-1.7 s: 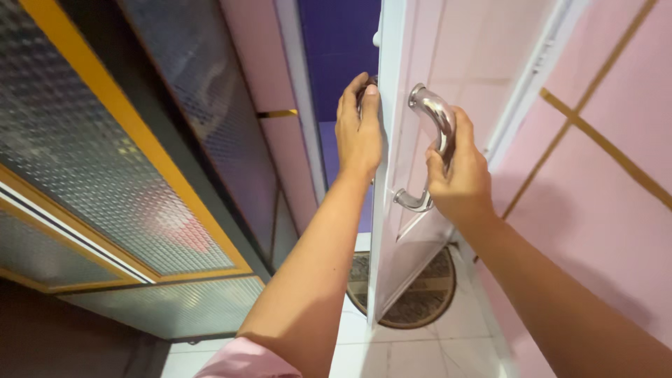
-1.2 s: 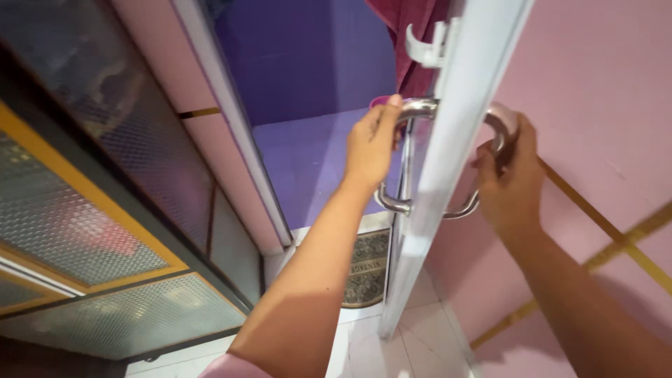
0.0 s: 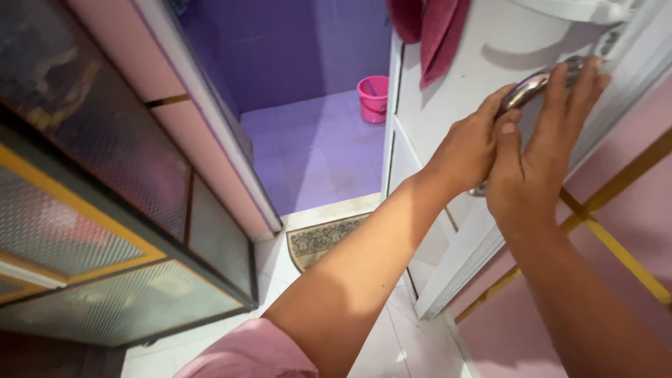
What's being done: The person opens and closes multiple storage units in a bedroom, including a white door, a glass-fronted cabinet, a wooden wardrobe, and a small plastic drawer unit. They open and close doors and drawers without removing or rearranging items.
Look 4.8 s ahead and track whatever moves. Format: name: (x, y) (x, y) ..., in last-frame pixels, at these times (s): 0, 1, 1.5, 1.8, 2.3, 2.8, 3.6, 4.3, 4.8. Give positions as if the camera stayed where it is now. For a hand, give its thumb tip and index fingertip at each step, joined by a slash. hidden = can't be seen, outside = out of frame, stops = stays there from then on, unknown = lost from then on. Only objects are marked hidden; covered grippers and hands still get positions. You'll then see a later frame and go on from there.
white door with chrome handles: (467, 116) (383, 213) stops
yellow-framed glass cabinet door: (52, 226) (52, 226) (52, 226) (52, 226) (52, 226) (52, 226) outside outside outside
yellow-framed glass cabinet door: (13, 286) (13, 286) (13, 286) (13, 286) (13, 286) (13, 286) outside outside outside
left hand: (511, 119)/(511, 88) (106, 227)/(89, 192) outside outside outside outside outside outside outside
right hand: (513, 126)/(554, 72) (101, 223)/(62, 176) outside outside outside outside outside outside outside

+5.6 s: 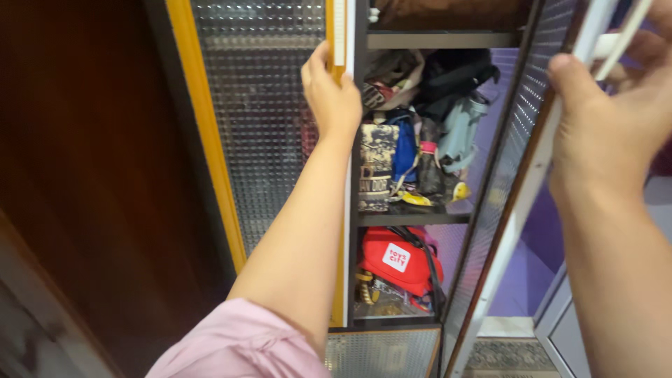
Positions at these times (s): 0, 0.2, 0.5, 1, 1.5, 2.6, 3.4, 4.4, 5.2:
yellow-framed glass cabinet door: (514, 178) (566, 191) (577, 209) (515, 175) (515, 175) (515, 175) hidden hidden hidden
yellow-framed glass cabinet door: (273, 147) (277, 146) (273, 155) (273, 162) (274, 140) (259, 233) (178, 243) (176, 241) (188, 317)
left hand: (345, 78)/(327, 46) (351, 118)/(332, 88) (351, 147)/(336, 121) (346, 123)/(328, 95) (340, 49)/(331, 26) (221, 56)/(210, 49) (33, 188)/outside (108, 232)/(56, 186) outside
right hand: (561, 80)/(631, 31) (632, 145)/(670, 119) (649, 206)/(658, 210) (450, 164)/(463, 114) (338, 71)/(341, 48) (244, 165)/(249, 119) (97, 260)/(54, 213) (225, 248)/(201, 235) (0, 332)/outside

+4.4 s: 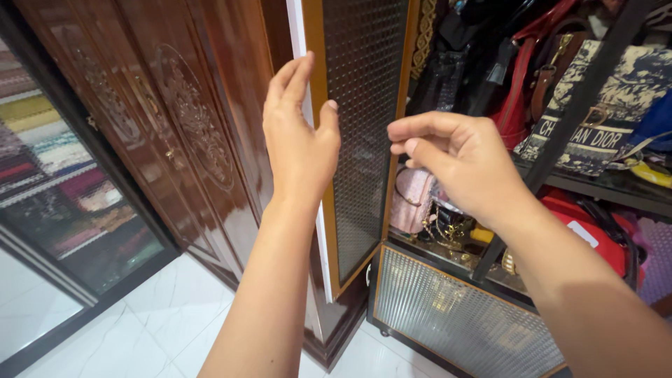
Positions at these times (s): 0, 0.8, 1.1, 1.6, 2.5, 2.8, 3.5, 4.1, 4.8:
yellow-framed glass cabinet door: (357, 136) (352, 209) stops
carved wooden wardrobe door: (194, 126) (194, 126) (194, 126) (194, 126) (194, 126) (194, 126) (194, 126) (212, 143) (202, 147)
small brass key: (170, 154) (170, 154) (170, 154) (170, 154) (170, 154) (186, 155) (180, 153) (197, 157) (201, 176)
left hand: (328, 103)/(308, 52) (259, 185)/(246, 140) (122, 227)/(120, 185) outside (141, 162)/(146, 148) (155, 141)/(159, 123) (159, 127)/(167, 109) (158, 124)/(168, 108) (140, 102)/(159, 101)
right hand: (411, 146)/(393, 128) (271, 144)/(259, 140) (146, 146)/(144, 140) (67, 151)/(78, 144) (170, 161)/(179, 158) (186, 157)/(188, 162) (179, 151)/(182, 154) (190, 156)/(193, 165) (196, 171)/(190, 169)

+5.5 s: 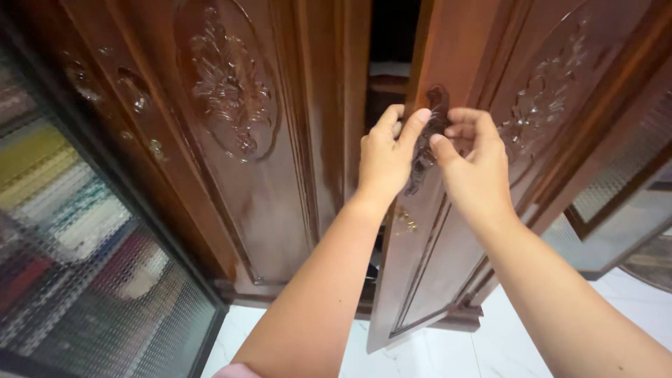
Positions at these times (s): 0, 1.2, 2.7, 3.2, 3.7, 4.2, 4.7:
carved wooden wardrobe door: (504, 147) outside hidden (633, 163) stops
wooden drawer: hidden (473, 112) (473, 112) (472, 113) (478, 113) (480, 116) (495, 126)
left hand: (425, 113)/(419, 114) outside (454, 123)/(437, 106) (426, 116)/(395, 105) (422, 118)/(398, 107) (419, 112)/(395, 104) (420, 119)/(418, 117)
right hand: (438, 143)/(452, 123) outside unknown

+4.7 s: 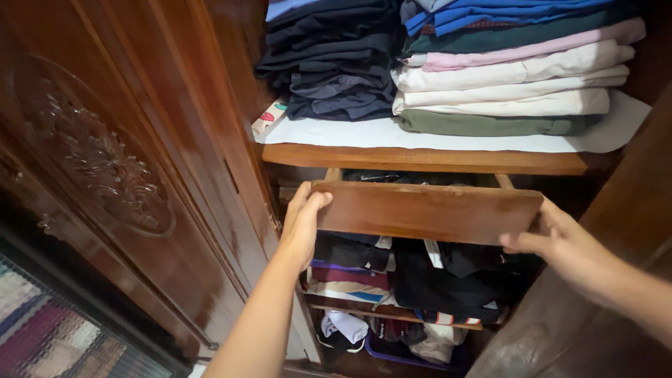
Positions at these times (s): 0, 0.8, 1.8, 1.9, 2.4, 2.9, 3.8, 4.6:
carved wooden wardrobe door: (110, 178) (110, 178) (110, 178) (110, 178) (110, 178) (110, 178) (110, 178) (73, 181)
wooden drawer: (422, 208) (436, 249) (404, 283) (402, 291) (369, 282) (369, 282) hidden hidden
left hand: (326, 194)/(330, 190) (327, 246)/(324, 240) (323, 266)/(315, 254) (324, 269)/(313, 254) (298, 324)/(283, 270) (132, 300)/(124, 258) (12, 157)/outside outside
right hand: (510, 234)/(504, 200) (557, 277)/(555, 265) outside/(529, 357) outside/(502, 363) outside/(370, 357) (181, 308)/(212, 252) (35, 166)/(49, 140) outside

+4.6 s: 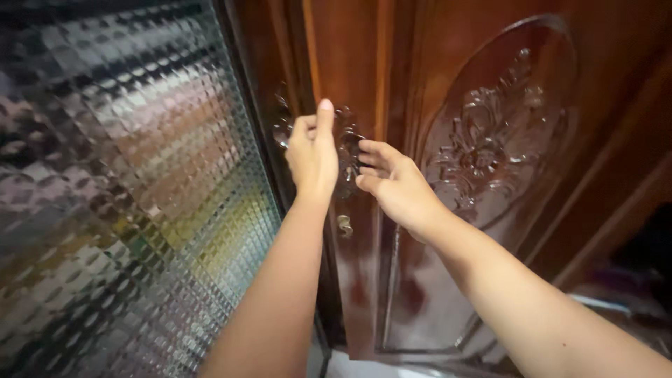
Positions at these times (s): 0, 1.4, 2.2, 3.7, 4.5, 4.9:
carved wooden wardrobe door: (467, 173) outside outside outside outside outside
left hand: (328, 105)/(329, 124) outside outside outside outside/(664, 168) (494, 167)/(432, 141)
right hand: (363, 180)/(364, 144) outside outside outside outside (547, 206)/(531, 154)

